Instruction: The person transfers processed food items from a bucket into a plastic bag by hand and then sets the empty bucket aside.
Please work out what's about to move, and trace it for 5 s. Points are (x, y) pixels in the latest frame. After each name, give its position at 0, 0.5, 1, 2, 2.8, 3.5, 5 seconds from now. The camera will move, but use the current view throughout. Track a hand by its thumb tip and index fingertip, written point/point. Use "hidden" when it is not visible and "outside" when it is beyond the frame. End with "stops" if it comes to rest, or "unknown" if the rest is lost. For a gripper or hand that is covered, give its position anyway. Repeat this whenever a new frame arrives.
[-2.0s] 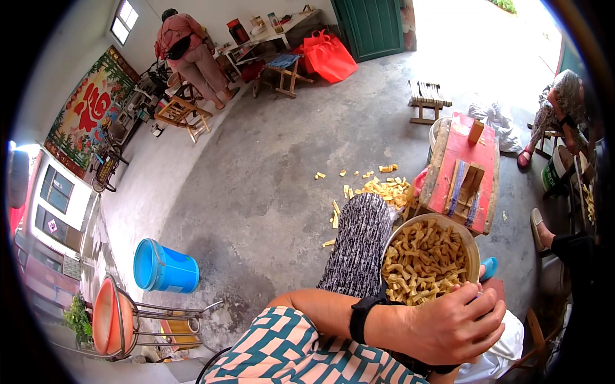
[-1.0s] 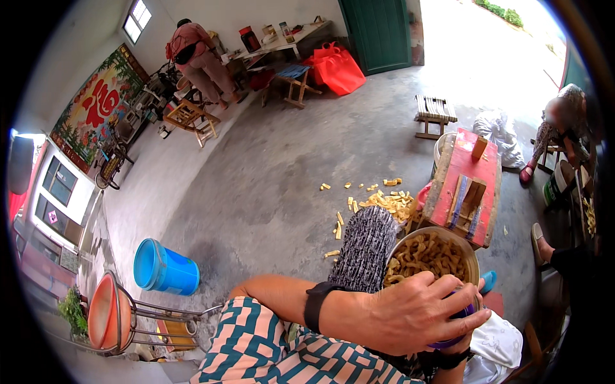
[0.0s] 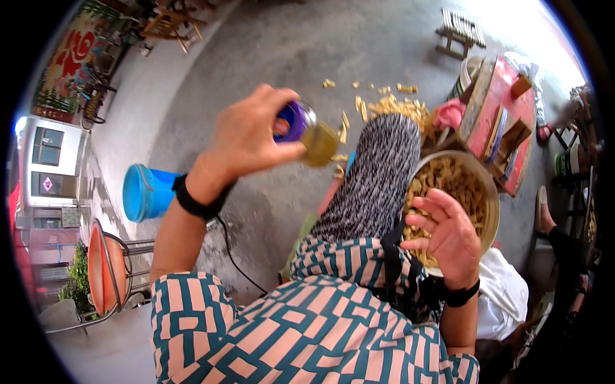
glass tea jar with purple lid: (306, 131) (266, 157) (256, 207) (258, 218) stops
white cloth: (500, 296) (500, 296) (500, 296) (500, 296) (478, 308) (524, 313) (229, 176)
left hand: (293, 145)/(294, 104) (263, 161)/(254, 147) (255, 213)/(240, 205) (247, 179)/(234, 166) (385, 112)/(392, 98) (438, 193)/(455, 172) (217, 179)/(213, 176)
right hand: (463, 219)/(433, 191) (483, 222)/(460, 204) (463, 204)/(443, 191) (503, 280)/(507, 271) (478, 347)/(501, 332) (525, 324)/(536, 325) (468, 256)/(475, 232)

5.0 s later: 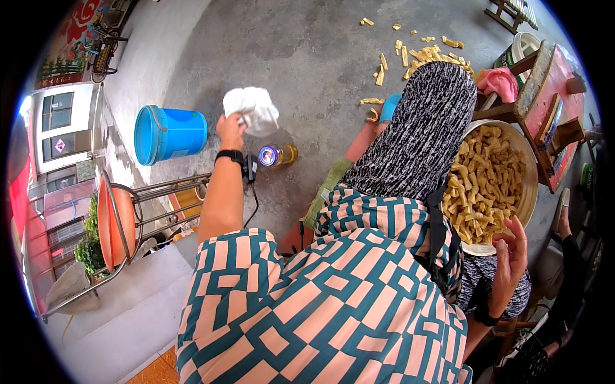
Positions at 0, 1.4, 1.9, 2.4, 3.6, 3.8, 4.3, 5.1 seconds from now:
white cloth: (252, 108) (271, 157) (247, 157) (266, 156) (226, 124) (212, 136) (221, 167) (265, 154)
left hand: (238, 112)/(234, 109) (255, 177)/(255, 172) (230, 173)/(228, 173) (258, 175)/(254, 170) (204, 143)/(203, 143) (196, 152)/(194, 154) (204, 163)/(202, 167) (258, 165)/(259, 166)
right hand: (503, 241)/(514, 217) (486, 233)/(493, 215) (490, 237)/(496, 217) (491, 237)/(497, 217) (495, 232)/(500, 215) (497, 231)/(502, 215) (501, 227)/(507, 211) (497, 239)/(503, 225)

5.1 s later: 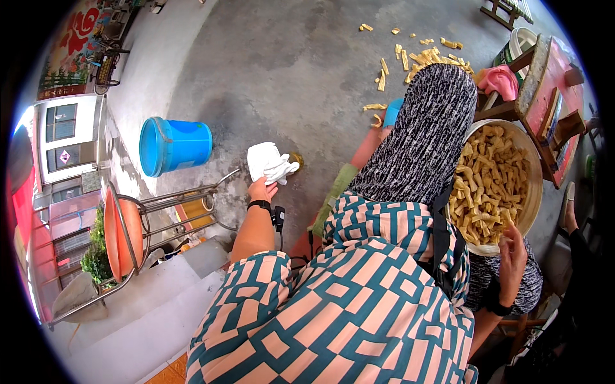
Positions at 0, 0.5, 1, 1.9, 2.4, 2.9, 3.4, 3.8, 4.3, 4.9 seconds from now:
translucent plastic bag with red and green print: hidden hidden hidden (450, 311) (445, 300) (501, 305) (538, 304) (545, 318) (544, 297) (541, 322)
left hand: (264, 175)/(264, 175) (275, 183)/(266, 165) (259, 158)/(251, 154) (433, 36)/(432, 41) (433, 34)/(432, 38) (431, 32)/(428, 35) (491, 188)/(508, 183) (539, 242)/(563, 250) (550, 250)/(546, 255) (509, 336)/(505, 338)
right hand: (504, 239)/(510, 224) (505, 238)/(511, 222) (500, 247)/(509, 232) (417, 302)/(420, 301) (421, 307)/(414, 298) (496, 342)/(498, 336) (518, 358)/(525, 352) outside (511, 334)/(532, 323) (539, 332)/(541, 334)

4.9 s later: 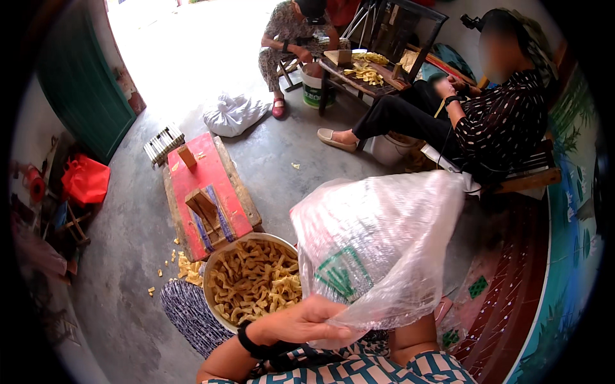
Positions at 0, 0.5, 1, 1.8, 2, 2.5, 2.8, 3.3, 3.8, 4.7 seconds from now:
translucent plastic bag with red and green print: (377, 248) (378, 257) (345, 255) (340, 256) (346, 262) (334, 254) (335, 251) (329, 252) (376, 243) (348, 270)
left hand: (341, 332)/(357, 324) (347, 351)/(340, 356) (260, 252)/(264, 250) (308, 284)/(307, 265) (308, 281)/(295, 256) (327, 309)/(338, 285) (325, 298)/(338, 283) (321, 278)/(328, 260) (275, 267)/(280, 264) (265, 248)/(267, 246)
right hand: (403, 229)/(418, 207) (443, 219)/(442, 207) (391, 310)/(383, 307) (407, 295)/(379, 278) (395, 305)/(370, 291) (398, 289)/(369, 287) (422, 269)/(384, 262) (425, 274)/(389, 263) (500, 244)/(486, 233) (424, 290)/(413, 279)

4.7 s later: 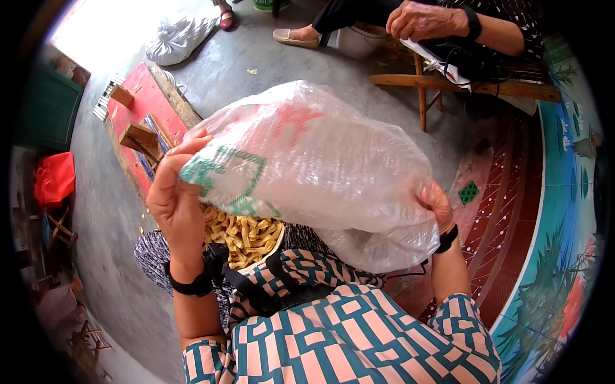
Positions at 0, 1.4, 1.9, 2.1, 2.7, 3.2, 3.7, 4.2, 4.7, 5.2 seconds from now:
translucent plastic bag with red and green print: (317, 173) (319, 163) (325, 159) (391, 130) (335, 129) (330, 117) (329, 117) (321, 120) (335, 126) (352, 146)
left hand: (198, 164)/(200, 160) (255, 203)/(252, 167) (210, 244)/(205, 215) (178, 252)/(170, 231) (162, 262)/(150, 248) (168, 263)/(145, 255) (191, 303)/(186, 304) (148, 258)/(143, 250) (169, 252)/(162, 240) (168, 246)/(163, 233)
right hand: (420, 194)/(405, 180) (383, 201)/(373, 192) (409, 140)/(392, 133) (480, 133)/(469, 124) (343, 139)/(337, 130) (356, 139)/(352, 129) (345, 148)/(345, 140) (338, 151)/(343, 147) (350, 163)/(351, 155) (363, 186)/(361, 175)

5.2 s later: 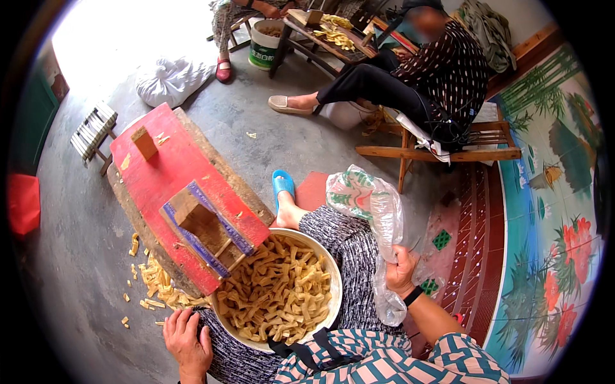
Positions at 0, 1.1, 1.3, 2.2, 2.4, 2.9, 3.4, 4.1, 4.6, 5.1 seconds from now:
translucent plastic bag with red and green print: (380, 226) (394, 228) (396, 227) (390, 224) (390, 221) (388, 221) (390, 216) (418, 159) (376, 224) (372, 217)
left hand: (204, 332)/(196, 319) (180, 378)/(170, 368) outside/(171, 376) (298, 362)/(291, 354) (264, 361)/(254, 346) (214, 318)/(195, 306) (219, 309)/(212, 300) (214, 300)/(210, 292) (211, 309)/(207, 302) (236, 322)/(229, 310)
right hand: (390, 256)/(389, 248) (396, 247)/(397, 239) (396, 247)/(397, 240) (393, 241)/(392, 235) (394, 242)/(394, 235) (394, 241)/(395, 234) (405, 227)/(402, 220) (465, 131)/(463, 126) (339, 200)/(337, 196) (312, 201)/(312, 203)

